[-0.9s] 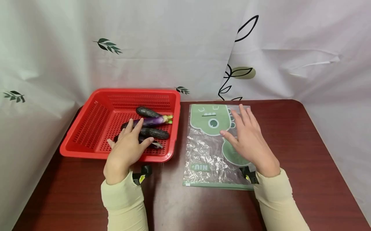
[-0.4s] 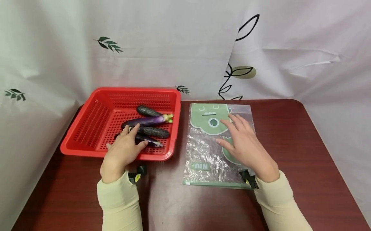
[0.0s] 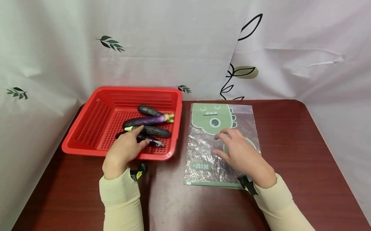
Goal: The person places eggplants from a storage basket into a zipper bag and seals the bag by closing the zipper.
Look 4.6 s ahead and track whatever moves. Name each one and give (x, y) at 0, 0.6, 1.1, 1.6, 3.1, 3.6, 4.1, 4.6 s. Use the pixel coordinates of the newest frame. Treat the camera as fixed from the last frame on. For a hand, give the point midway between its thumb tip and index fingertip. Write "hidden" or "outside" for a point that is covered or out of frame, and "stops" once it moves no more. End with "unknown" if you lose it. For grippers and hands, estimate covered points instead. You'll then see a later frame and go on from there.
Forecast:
red plastic basket: (126, 122) (126, 122) (126, 122) (126, 122) (126, 123) (124, 126) (123, 129) (124, 130)
left hand: (141, 133) (140, 136) (141, 137) (139, 140) (135, 140) (132, 139) stops
right hand: (212, 147) (208, 170) (211, 183) (212, 188) (218, 176) (214, 167) (214, 164) (214, 163)

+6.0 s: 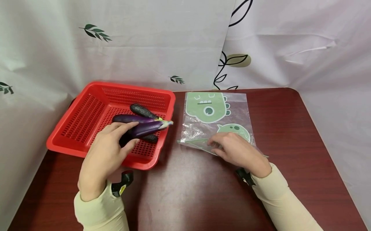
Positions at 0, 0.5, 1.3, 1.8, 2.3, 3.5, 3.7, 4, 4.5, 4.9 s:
dark purple eggplant: (144, 130) (151, 133) (163, 132) (169, 134) (175, 136) (181, 136) (182, 136) (183, 137) (186, 138) (189, 139)
left hand: (133, 133) (139, 133) (156, 133) (164, 136) (166, 138) (171, 141) (173, 141) (176, 140) (180, 141) (184, 142)
right hand: (208, 149) (206, 150) (205, 149) (205, 148) (205, 147) (209, 138) stops

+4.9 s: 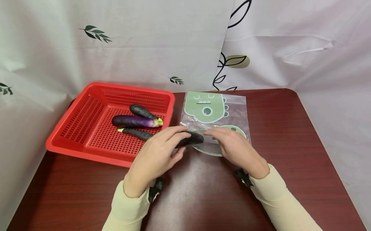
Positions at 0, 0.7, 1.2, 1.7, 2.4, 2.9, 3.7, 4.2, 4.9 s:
dark purple eggplant: (188, 139) (191, 140) (192, 141) (193, 142) (195, 143) (198, 143) (203, 144) (207, 144) (212, 142)
left hand: (184, 142) (188, 143) (190, 143) (190, 143) (189, 146) (193, 147) (198, 149) (201, 148) (205, 149)

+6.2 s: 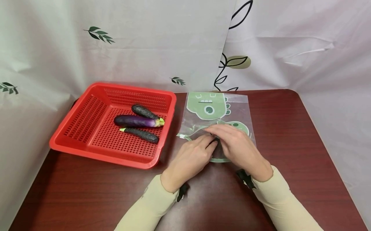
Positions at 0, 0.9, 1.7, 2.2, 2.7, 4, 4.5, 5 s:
left hand: (211, 144) (216, 146) (218, 149) (217, 150) (216, 149) (196, 149) (176, 144) (159, 139)

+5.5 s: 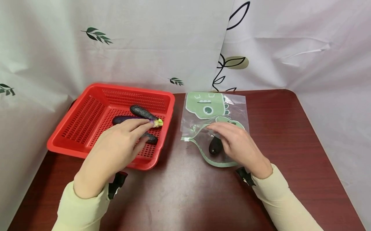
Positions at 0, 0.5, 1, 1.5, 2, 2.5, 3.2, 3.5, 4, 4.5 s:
left hand: (147, 132) (139, 123) (135, 119) (125, 111) (120, 114) (114, 120) (117, 121) (119, 123) (120, 124) (120, 125)

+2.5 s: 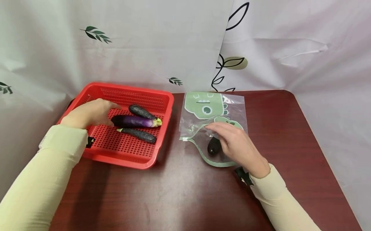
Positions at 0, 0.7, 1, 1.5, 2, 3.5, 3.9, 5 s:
purple eggplant with light green stem: (135, 121) (135, 121) (134, 123) (134, 124) (134, 123) (118, 115) (114, 113) (114, 114)
left hand: (113, 119) (115, 121) (117, 122) (118, 124) (119, 124) (102, 117) (98, 117) (97, 120)

